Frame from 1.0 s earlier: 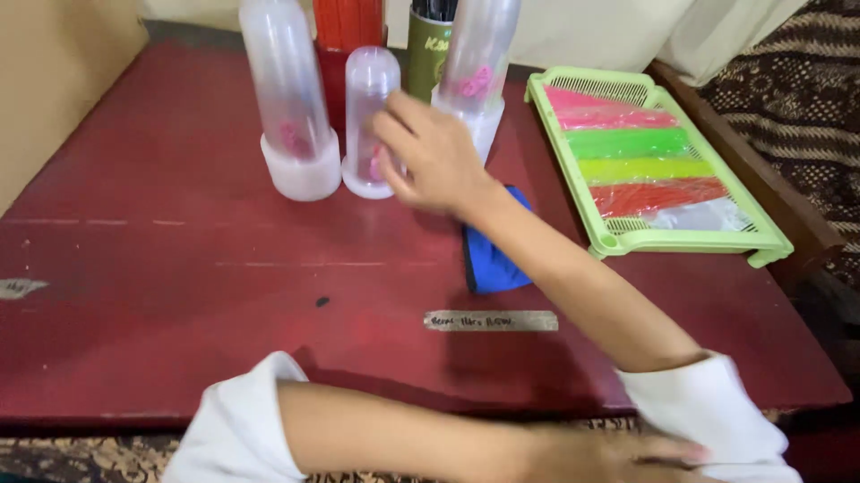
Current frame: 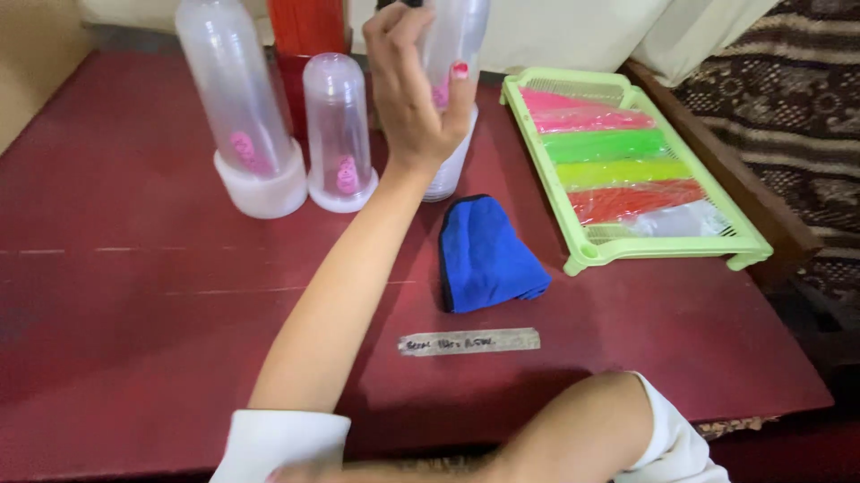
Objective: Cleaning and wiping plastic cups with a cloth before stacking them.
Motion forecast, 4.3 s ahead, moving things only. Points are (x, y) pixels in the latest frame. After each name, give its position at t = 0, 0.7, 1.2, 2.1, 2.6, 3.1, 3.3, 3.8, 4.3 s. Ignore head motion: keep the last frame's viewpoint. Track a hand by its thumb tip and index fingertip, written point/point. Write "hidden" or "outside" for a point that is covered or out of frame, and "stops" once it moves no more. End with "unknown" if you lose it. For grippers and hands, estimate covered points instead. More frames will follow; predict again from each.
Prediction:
clear plastic cup: hidden (456, 9) (455, 26) (483, 41) (510, 28) outside outside (619, 28) (431, 206)
tall stack of clear plastic cups: (447, 94) (445, 75) (445, 84) (468, 99) (476, 114) (464, 82) (439, 80) (433, 88) (433, 88)
left hand: (454, 64)/(433, 16) (473, 138)/(389, 86) (469, 142)/(409, 90) (477, 159)/(444, 98) (495, 159)/(451, 101) (482, 151)/(431, 98) (464, 140)/(399, 87) (492, 202)/(436, 139) (344, 203)/(384, 203)

